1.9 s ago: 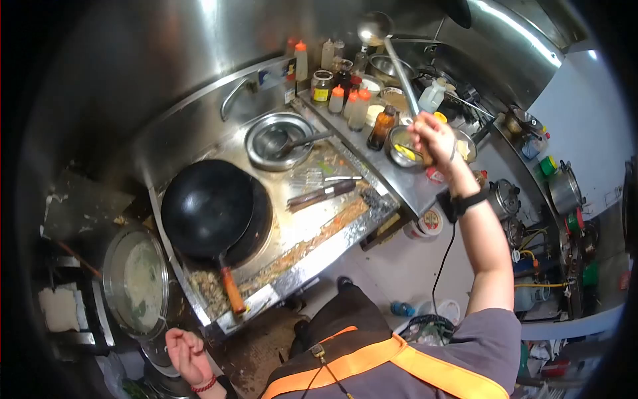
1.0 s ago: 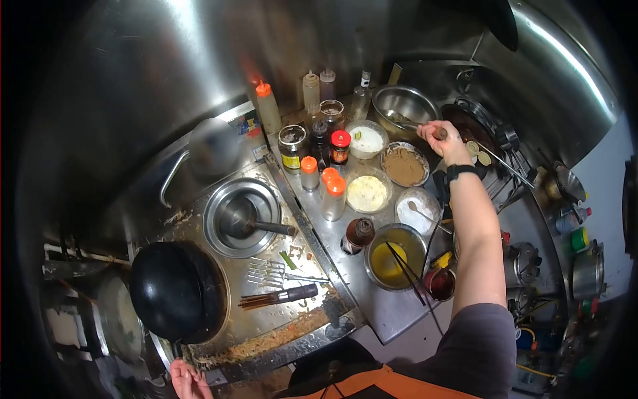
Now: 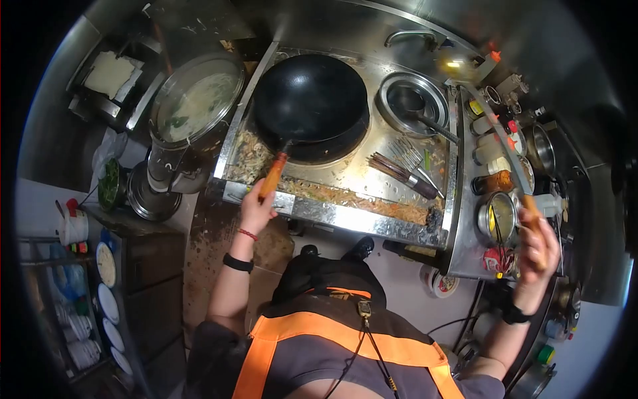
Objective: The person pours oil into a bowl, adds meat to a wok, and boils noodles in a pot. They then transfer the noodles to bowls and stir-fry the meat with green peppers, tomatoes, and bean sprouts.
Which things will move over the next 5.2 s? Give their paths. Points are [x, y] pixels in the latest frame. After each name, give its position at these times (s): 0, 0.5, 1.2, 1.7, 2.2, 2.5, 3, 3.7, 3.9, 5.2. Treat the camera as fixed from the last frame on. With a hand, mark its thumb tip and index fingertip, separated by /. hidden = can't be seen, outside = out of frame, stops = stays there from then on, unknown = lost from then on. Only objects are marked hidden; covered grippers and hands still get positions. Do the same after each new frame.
long metal ladle with wooden handle: [501, 140] [365, 130] [569, 159] [552, 163] [563, 176] [577, 177] [386, 142] [344, 137] stops
left hand: [273, 194]/[267, 181] [262, 223]/[259, 210] [387, 229]/[385, 228] [398, 241]/[397, 242] [395, 240]/[392, 236] [366, 249]/[364, 244] [289, 276]/[287, 271] [408, 306]/[410, 302] [450, 322]/[451, 318] [473, 349]/[471, 344]
right hand: [543, 217]/[528, 201] [402, 215]/[403, 184] [577, 197]/[573, 191] [561, 171]/[561, 172] [571, 194]/[568, 192] [588, 218]/[583, 212] [430, 199]/[418, 188] [471, 309]/[476, 303] [485, 333]/[488, 330] [475, 372]/[474, 373]

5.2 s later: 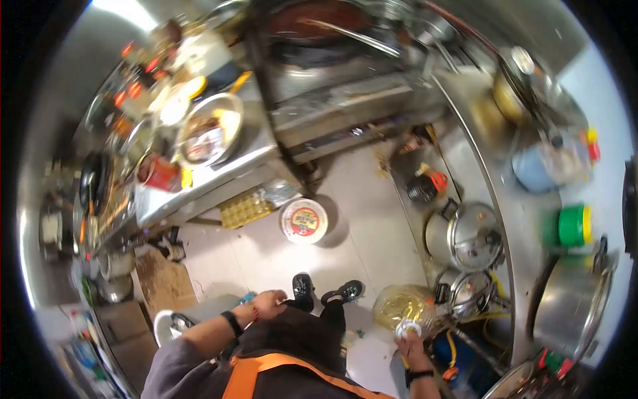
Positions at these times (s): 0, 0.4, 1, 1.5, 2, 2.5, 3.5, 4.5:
large clear plastic oil jug: [405, 312] [383, 279] [127, 91] [126, 92] [127, 93] [124, 92] [110, 84] [137, 63]
left hand: [286, 307]/[286, 298] [236, 262]/[260, 271] [41, 168]/[47, 154] [63, 99]/[66, 100] [74, 68]/[77, 71] [74, 56]/[77, 59] unknown

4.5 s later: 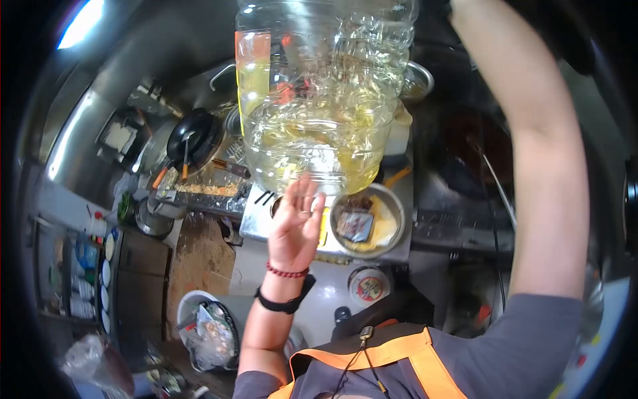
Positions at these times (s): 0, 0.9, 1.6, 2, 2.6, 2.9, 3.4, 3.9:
long metal ladle with wooden handle: [186, 155] [186, 155] [186, 155] [186, 155] [185, 152] [149, 150] [96, 246] [84, 333]
large clear plastic oil jug: [321, 95] [401, 393] hidden hidden hidden hidden hidden hidden
left hand: [299, 214]/[301, 179] [330, 360]/[334, 350] [261, 328]/[264, 320] [197, 287]/[200, 283] [153, 274]/[155, 272] [147, 285]/[148, 284] [97, 276]/[99, 274] [87, 330]/[87, 332]
right hand: outside outside [380, 388]/[382, 386] [218, 254]/[220, 246] [189, 170]/[191, 163] [149, 169]/[147, 173] [97, 256]/[97, 257] [92, 321]/[92, 323]

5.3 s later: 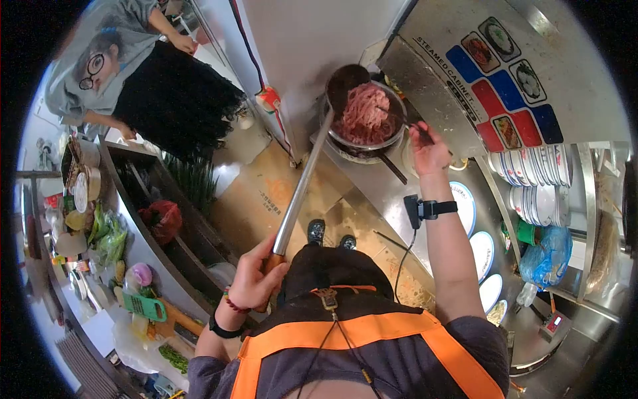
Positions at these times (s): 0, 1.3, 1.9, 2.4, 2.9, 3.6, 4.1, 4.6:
long metal ladle with wooden handle: [306, 175] [309, 173] [329, 205] [326, 200] [478, 321] outside outside outside
pair of dark chopsticks: [411, 126] [418, 118] [451, 119] [422, 143] hidden hidden hidden hidden
portion of raw shredded meat: [365, 106] [367, 97] [362, 120] [370, 103] [526, 276] outside outside outside
left hand: [284, 267]/[282, 233] [293, 277]/[289, 236] [319, 289]/[320, 258] [306, 307]/[300, 265] outside/[397, 359] outside outside [470, 381]/[465, 378]
right hand: [430, 128]/[420, 125] [443, 128]/[433, 123] [465, 120]/[457, 113] [419, 141]/[417, 134] [421, 309]/[425, 295] outside outside outside

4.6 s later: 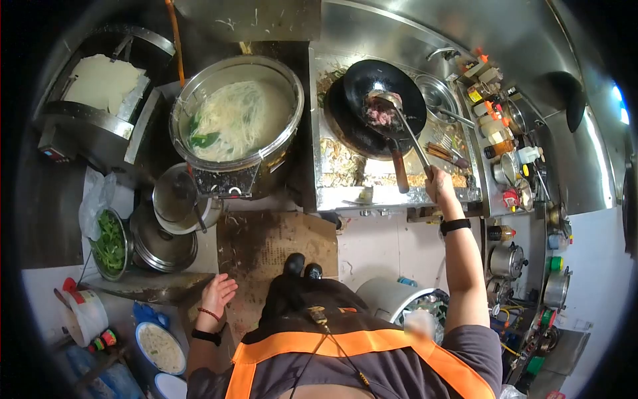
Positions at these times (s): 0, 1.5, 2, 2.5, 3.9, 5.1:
portion of raw shredded meat: [380, 113] hidden hidden hidden [368, 102] [368, 102]
large mesh strainer with steel handle: [179, 195] [184, 198] [147, 192] [192, 102] [229, 82] [194, 64]
steel dipper with long handle: hidden [171, 199] [164, 221] [158, 209] [142, 106] [162, 115]
portion of boiled noodles with greens: hidden hidden hidden hidden [220, 72] [183, 86]
left hand: [217, 276]/[227, 276] [192, 223]/[194, 220] [188, 242]/[178, 239] [178, 236]/[177, 237] [146, 195]/[148, 188] [178, 164]/[177, 160]
right hand: [430, 177]/[430, 174] [218, 204]/[222, 201] [191, 236]/[192, 224] [249, 177]/[259, 164] [246, 157]/[249, 155] [241, 131]/[246, 124]

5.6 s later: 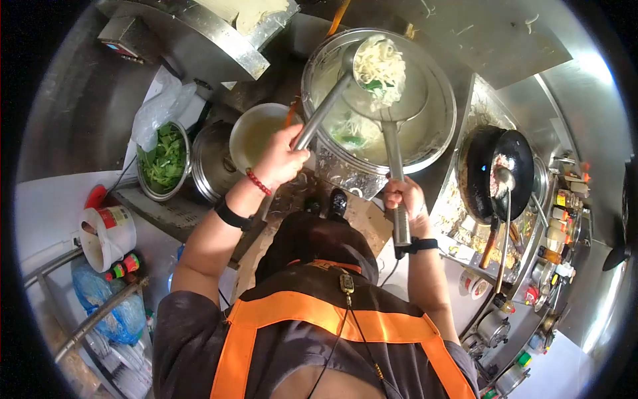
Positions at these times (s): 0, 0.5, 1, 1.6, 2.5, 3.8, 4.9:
large mesh strainer with steel handle: [384, 82] [398, 84] [426, 97] [422, 105] [495, 144] [341, 267] [185, 389]
steel dipper with long handle: [342, 83] [399, 31] [319, 58] [359, 58] [314, 82] [251, 366] [191, 386]
portion of boiled noodles with greens: [379, 70] [394, 90] [421, 100] [414, 113] [490, 156] [332, 297] [197, 378]
left hand: [308, 153]/[316, 139] [263, 103]/[290, 61] [294, 123]/[289, 107] [295, 178]/[299, 164] [304, 178]/[287, 153] [261, 369]/[260, 371] [230, 391]/[223, 389]
right hand: [393, 181]/[393, 180] [415, 202]/[409, 196] [445, 248]/[441, 236] [442, 233]/[435, 226] [491, 301]/[486, 285] [390, 307]/[388, 305] [246, 396]/[243, 393]

